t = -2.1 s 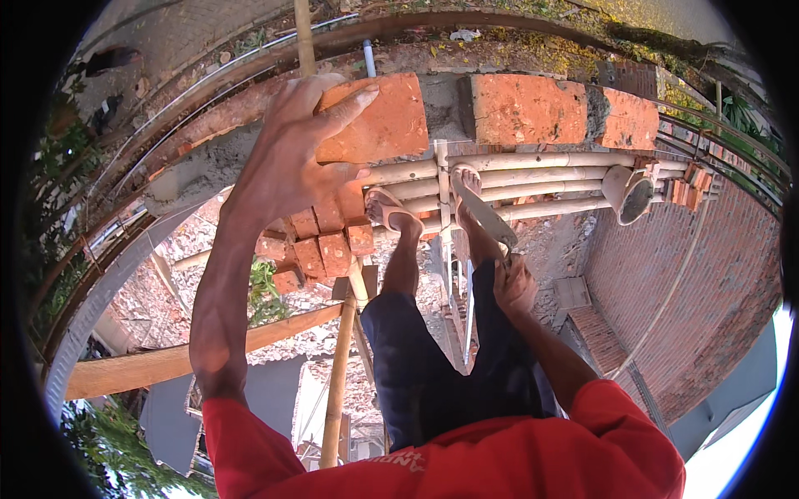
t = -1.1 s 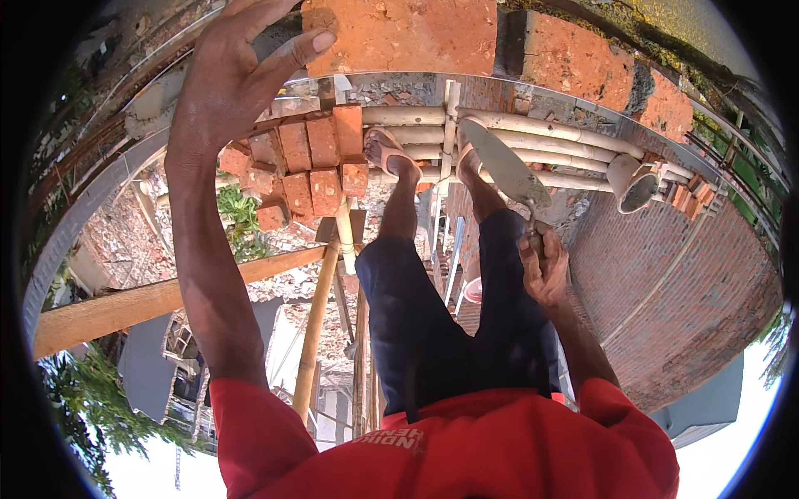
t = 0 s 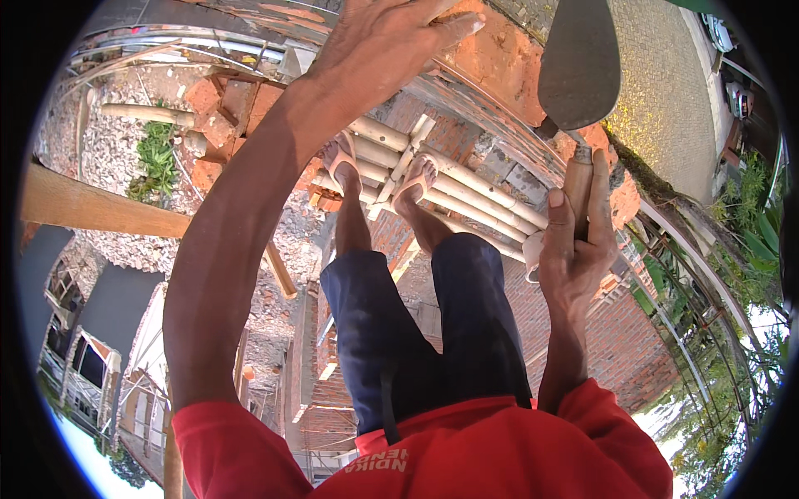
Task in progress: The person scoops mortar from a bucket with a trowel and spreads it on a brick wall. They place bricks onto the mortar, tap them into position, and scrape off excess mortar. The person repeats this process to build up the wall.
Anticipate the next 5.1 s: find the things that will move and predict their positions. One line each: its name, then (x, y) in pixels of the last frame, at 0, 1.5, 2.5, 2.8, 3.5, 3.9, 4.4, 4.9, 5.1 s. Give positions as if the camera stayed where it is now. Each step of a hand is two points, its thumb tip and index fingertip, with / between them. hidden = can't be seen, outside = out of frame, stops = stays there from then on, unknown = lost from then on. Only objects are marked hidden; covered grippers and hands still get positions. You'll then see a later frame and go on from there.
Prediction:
steel trowel with wooden handle: (579, 69) (499, 45) (593, 137) (544, 164) (574, 166) (537, 128) (566, 166) (498, 223) (459, 225)
left hand: (429, 48)/(470, 18) (530, 120)/(483, 39) (505, 101)/(440, 47) (529, 98)/(482, 45) (440, 115)/(469, 125) (437, 103)/(491, 115) (450, 105)/(509, 105) (313, 137)/(286, 145) (266, 171)/(260, 186)
right hand: (552, 192)/(588, 155) (550, 86)/(546, 85) (602, 212)/(615, 204) (535, 242)/(530, 243) (533, 253)/(548, 239) (506, 237)/(524, 222) (533, 253)/(538, 241) (504, 296)/(500, 286) (478, 281)/(476, 278)

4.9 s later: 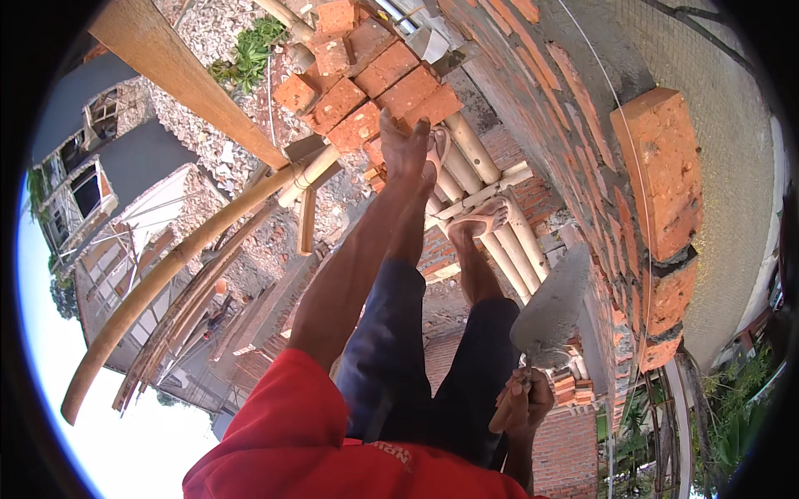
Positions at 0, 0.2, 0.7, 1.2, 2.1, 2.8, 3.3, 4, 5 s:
steel trowel with wooden handle: (552, 312) (510, 289) (513, 266) (498, 263) (491, 264) (676, 84) hidden hidden (693, 67)
red clay brick: (377, 150) (377, 150) (376, 118) outside (644, 28) (594, 6) outside outside (582, 3)
left hand: (424, 123)/(391, 113) (352, 125)/(337, 135) (385, 141)/(356, 114) (428, 79)/outside (541, 28)/(638, 20) outside (571, 42)/(546, 22) (577, 33)/(554, 39) (551, 19)/(539, 39)
right hand: (519, 382)/(519, 370) (498, 351)/(496, 346) (499, 325)/(497, 323) (488, 313)/(481, 318) (453, 332)/(467, 325) (620, 222)/(678, 200) (654, 77)/(694, 72) (674, 122)/(709, 116) (640, 201)/(672, 183)

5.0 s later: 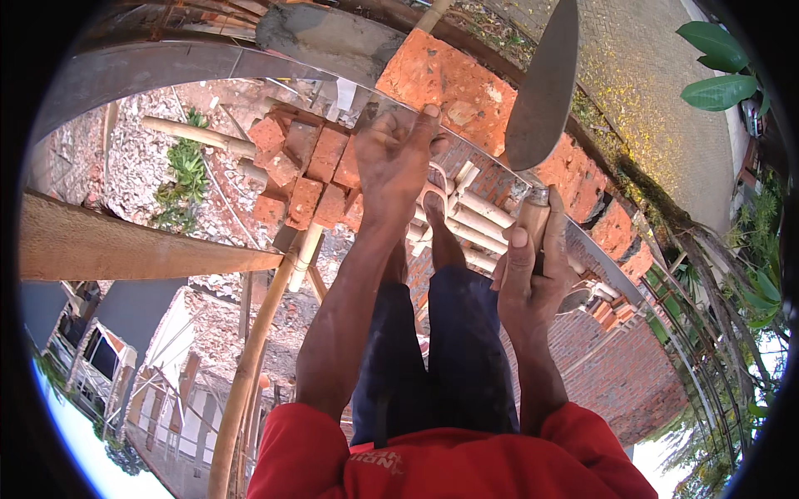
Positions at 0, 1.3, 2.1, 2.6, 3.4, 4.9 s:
steel trowel with wooden handle: (544, 94) (478, 233) (558, 6) outside outside outside
red clay brick: hidden (365, 165) (355, 113) (321, 13) (301, 27) (311, 27)
left hand: (432, 110)/(430, 124) (376, 162)/(370, 135) (317, 144)/(306, 91) (306, 34)/(288, 61) (286, 37)/(302, 50) (346, 55)/(332, 72)
right hand: (525, 231)/(554, 189) (484, 302)/(495, 295) (402, 231)/(448, 127) (362, 73)/(391, 10) (355, 68)/(393, 19) (292, 66)/(319, 79)

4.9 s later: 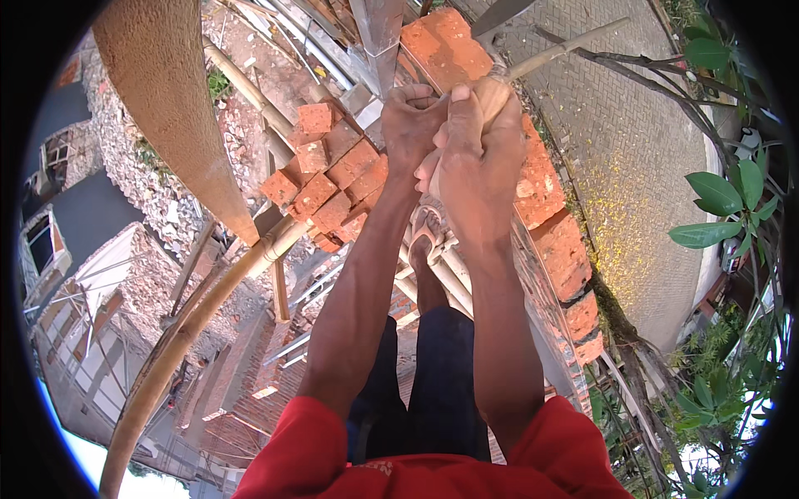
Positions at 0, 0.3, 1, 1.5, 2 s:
steel trowel with wooden handle: (499, 17) (459, 23) (506, 72) (481, 57) (463, 65)
left hand: (459, 95)/(432, 98) (463, 93)/(435, 93) (427, 57)/(409, 63) (419, 62)/(414, 63) (410, 60)/(410, 61)
right hand: (473, 94)/(465, 110) (438, 87)/(429, 105) (469, 164)/(462, 173) (446, 162)/(436, 175) (423, 165)/(422, 176)

